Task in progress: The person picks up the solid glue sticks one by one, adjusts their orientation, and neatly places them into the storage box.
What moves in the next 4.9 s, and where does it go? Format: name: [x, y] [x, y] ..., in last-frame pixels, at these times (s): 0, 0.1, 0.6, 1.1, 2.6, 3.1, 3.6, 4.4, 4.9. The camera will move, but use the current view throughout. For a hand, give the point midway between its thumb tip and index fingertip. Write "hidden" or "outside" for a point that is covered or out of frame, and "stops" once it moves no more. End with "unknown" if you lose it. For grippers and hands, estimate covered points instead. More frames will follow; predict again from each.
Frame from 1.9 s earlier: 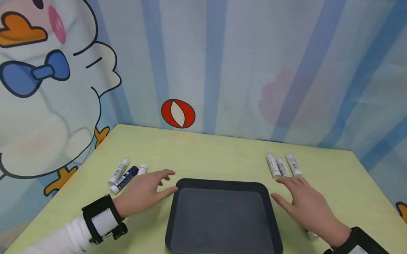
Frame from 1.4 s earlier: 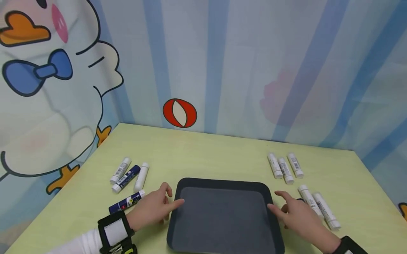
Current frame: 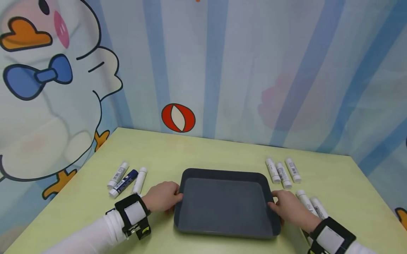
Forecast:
white glue stick: [321, 211] [321, 211] [321, 211] [321, 211] [321, 211] [333, 214] [334, 208] [285, 185] [267, 190]
right hand: [263, 195] [262, 194] [262, 190] [276, 180] [312, 195] [316, 202] [315, 196] [272, 173] [257, 175]

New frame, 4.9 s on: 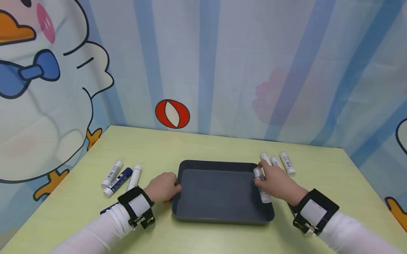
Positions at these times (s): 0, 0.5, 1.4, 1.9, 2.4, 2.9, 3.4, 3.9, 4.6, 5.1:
white glue stick: [262, 185] [258, 190] [259, 194] stops
right hand: [252, 170] [247, 175] [249, 179] [248, 178] [250, 167] [275, 159] [287, 187] [288, 203] [284, 205] [284, 206]

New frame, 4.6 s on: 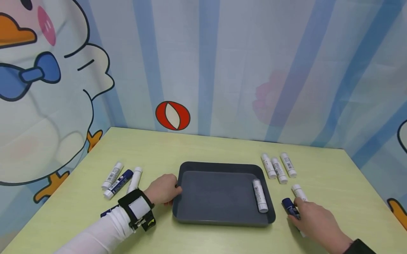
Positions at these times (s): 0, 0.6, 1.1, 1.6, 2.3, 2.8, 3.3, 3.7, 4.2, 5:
navy blue glue stick: [294, 216] [295, 216] [293, 207] [283, 192] [257, 190] [253, 194] stops
right hand: [285, 206] [285, 208] [283, 198] [274, 184] [250, 181] [244, 188] [242, 181] [243, 180] [241, 179] [271, 157]

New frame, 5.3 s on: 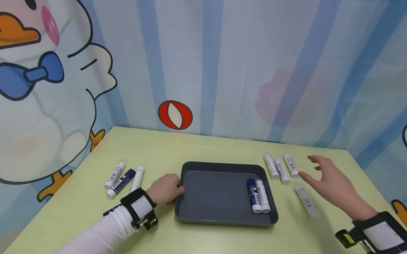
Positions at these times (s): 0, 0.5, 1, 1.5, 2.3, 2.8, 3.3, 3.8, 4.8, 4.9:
white glue stick: [307, 202] [307, 202] [306, 201] [305, 201] [277, 181] [242, 185] [234, 187] [226, 173] [232, 173] [235, 172]
left hand: [181, 188] [181, 188] [181, 188] [181, 188] [191, 170] [219, 178] [219, 185] [214, 179] [222, 182] [219, 183]
right hand: [294, 162] [299, 185] [297, 196] [299, 203] [275, 183] [246, 185] [237, 185] [238, 166] [240, 160] [241, 159]

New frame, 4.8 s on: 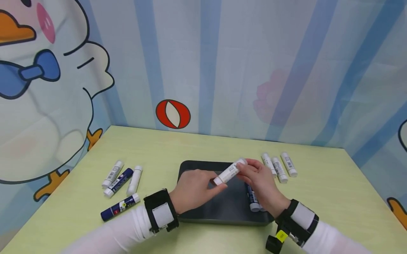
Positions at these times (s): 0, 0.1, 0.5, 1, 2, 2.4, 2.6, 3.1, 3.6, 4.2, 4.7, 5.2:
white glue stick: [230, 172] [232, 171] [245, 170] [240, 189] [243, 194] stops
left hand: [220, 181] [217, 182] [189, 174] [180, 184] stops
right hand: [238, 160] [239, 158] [245, 154] [234, 172] [234, 178] [234, 179] [233, 179] [233, 179] [241, 158] [282, 142] [283, 156] [283, 164]

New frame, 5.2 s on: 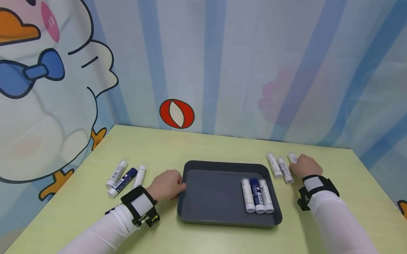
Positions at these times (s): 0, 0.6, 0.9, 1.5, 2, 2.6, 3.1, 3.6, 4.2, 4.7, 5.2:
white glue stick: [296, 164] [305, 167] [291, 166] [262, 162] [241, 186] [240, 194] stops

